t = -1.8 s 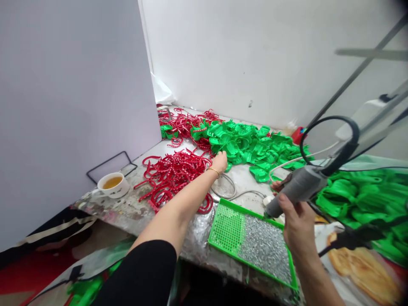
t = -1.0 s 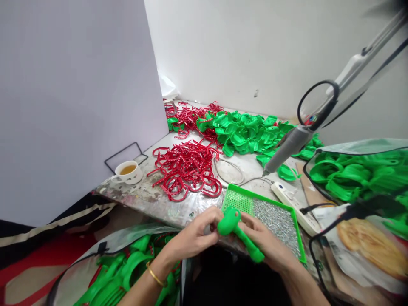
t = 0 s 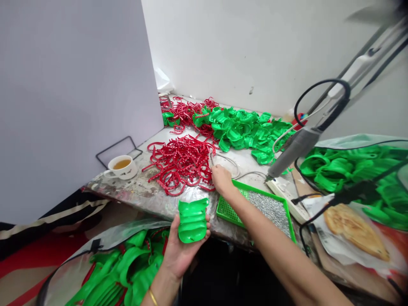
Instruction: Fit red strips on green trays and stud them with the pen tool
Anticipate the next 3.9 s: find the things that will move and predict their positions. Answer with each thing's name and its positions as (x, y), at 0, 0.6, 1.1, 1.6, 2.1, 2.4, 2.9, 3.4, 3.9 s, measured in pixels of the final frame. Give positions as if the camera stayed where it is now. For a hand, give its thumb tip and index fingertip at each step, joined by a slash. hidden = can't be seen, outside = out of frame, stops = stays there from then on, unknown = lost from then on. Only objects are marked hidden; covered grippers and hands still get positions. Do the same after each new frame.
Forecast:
grey pen-style electric screwdriver: (295, 151) (295, 151) (295, 151) (295, 151) (295, 151) (295, 151) (295, 151) (295, 151) (285, 146)
green ribbed plastic tray: (193, 220) (197, 221) (210, 222) (216, 227) (216, 229) (216, 231) (219, 241) (218, 240) (232, 243)
red U-shaped toothed strip: hidden hidden (221, 230) (223, 238) (222, 240) (222, 242) (221, 259) (219, 256) (232, 259)
left hand: (182, 212)/(202, 210) (192, 218)/(204, 213) (199, 222)/(216, 212) (207, 233)/(223, 218) (230, 257)/(227, 222) (227, 254)/(228, 225) (217, 252)/(234, 231) (213, 241)/(234, 231) (226, 245)/(250, 241)
right hand: (212, 171)/(210, 172) (224, 164)/(221, 166) (227, 217)/(225, 217) (230, 224)/(227, 223) (230, 229)/(229, 230) (230, 231)/(229, 230) (235, 239)/(237, 213) (250, 220)/(254, 206) (268, 154)/(268, 146)

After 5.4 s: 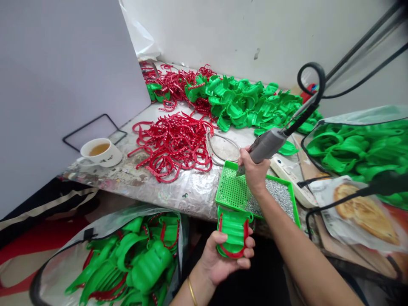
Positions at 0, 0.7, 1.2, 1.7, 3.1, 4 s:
grey pen-style electric screwdriver: (264, 148) (264, 148) (290, 145) hidden (279, 147) (277, 147)
right hand: (242, 149)/(243, 151) (242, 149)/(243, 151) (256, 148)/(256, 149) unknown

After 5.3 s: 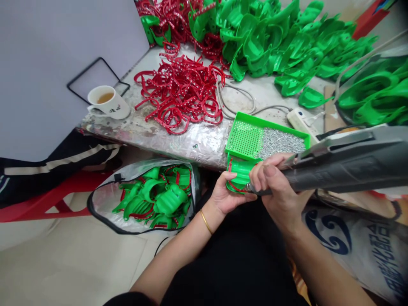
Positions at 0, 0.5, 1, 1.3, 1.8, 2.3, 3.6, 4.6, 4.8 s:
grey pen-style electric screwdriver: (331, 166) (383, 116) (296, 79) (293, 80) (329, 63) (308, 106) hidden (381, 24) (380, 14)
green ribbed plastic tray: (241, 175) (240, 174) (241, 172) (241, 172) (242, 172) (240, 174) (160, 197) hidden hidden
left hand: (236, 175)/(250, 168) (235, 174)/(256, 171) (235, 173)/(259, 172) (235, 174)/(259, 172) (234, 174)/(259, 172) (235, 175)/(250, 171) (165, 210)/(158, 182) (246, 57)/(241, 55) (236, 55)/(237, 57)
right hand: (263, 166)/(266, 169) (290, 129)/(289, 124) (267, 83)/(267, 86) (264, 84)/(264, 89) (278, 76)/(278, 81) (249, 119)/(251, 122) unknown

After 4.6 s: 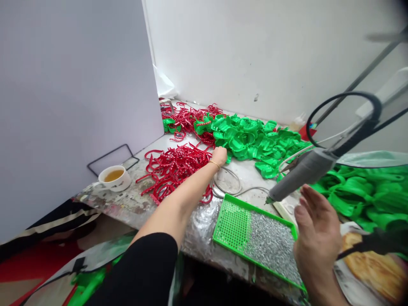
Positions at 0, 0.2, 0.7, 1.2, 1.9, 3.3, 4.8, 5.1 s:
green ribbed plastic tray: (228, 157) (226, 159) (200, 233) (182, 248) (191, 243) (218, 262) (213, 258) (214, 259)
red U-shaped toothed strip: hidden hidden hidden (200, 197) (220, 226) (227, 273) (222, 270) (221, 270)
left hand: (231, 154)/(228, 151) (223, 157)/(225, 157) (182, 235)/(188, 231) (173, 242)/(194, 239) (184, 240)/(201, 233) (219, 293)/(231, 254) (229, 293)/(229, 258) (229, 292)/(226, 257)
right hand: (295, 205)/(310, 189) (271, 208)/(281, 192) (216, 220)/(212, 213) (200, 197)/(200, 194) (220, 230)/(226, 210) (235, 258)/(235, 257) (230, 264)/(231, 265) (229, 266)/(231, 267)

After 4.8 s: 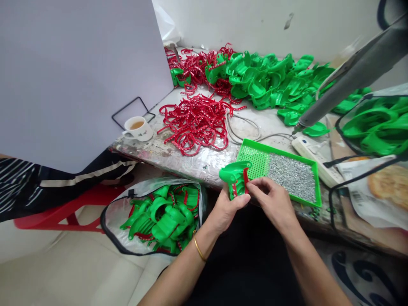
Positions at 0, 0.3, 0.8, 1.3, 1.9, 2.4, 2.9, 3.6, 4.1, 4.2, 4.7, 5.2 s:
grey pen-style electric screwdriver: (344, 85) (344, 85) (344, 85) (344, 85) (339, 73) (300, 110) (291, 115) (314, 105) (333, 148) (331, 151) (340, 168) (342, 108)
green ribbed plastic tray: (234, 178) (234, 179) (237, 180) (239, 191) (245, 198) (245, 195) (245, 195) (245, 195) stops
red U-shaped toothed strip: (241, 187) (241, 187) (243, 189) (240, 206) (246, 211) (245, 209) (245, 208) (245, 208) (246, 210) stops
left hand: (249, 196)/(248, 179) (248, 196)/(245, 178) (247, 196)/(247, 180) (235, 195)/(253, 186) (241, 198)/(262, 194) (240, 195)/(261, 194) (241, 195)/(261, 193) (241, 195)/(262, 194) (242, 196)/(263, 194) (242, 196)/(263, 194) (243, 196)/(262, 194) (244, 194)/(265, 194)
right hand: (248, 184)/(249, 187) (247, 185)/(249, 188) (248, 188)/(249, 190) (255, 195)/(262, 190) (305, 95)/(313, 85) (276, 113)/(275, 114) (270, 118)/(270, 119) (282, 112)/(283, 113) (282, 153)/(284, 152) (281, 155)/(283, 153) (282, 166)/(286, 166) (293, 119)/(293, 119)

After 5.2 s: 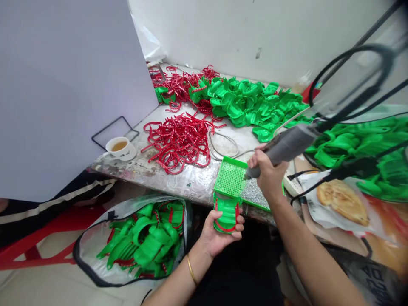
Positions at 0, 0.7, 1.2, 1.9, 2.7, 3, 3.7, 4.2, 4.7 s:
grey pen-style electric screwdriver: (284, 149) (255, 141) (263, 139) (249, 176) (256, 173) (262, 140) (251, 141) (251, 142) (264, 183)
right hand: (255, 153)/(256, 151) (240, 143)/(242, 143) (245, 141)/(247, 141) (227, 179)/(229, 177) (235, 171)/(237, 169) (245, 143)/(246, 142) (237, 144)/(239, 144) (238, 144)/(239, 144) (242, 178)/(245, 176)

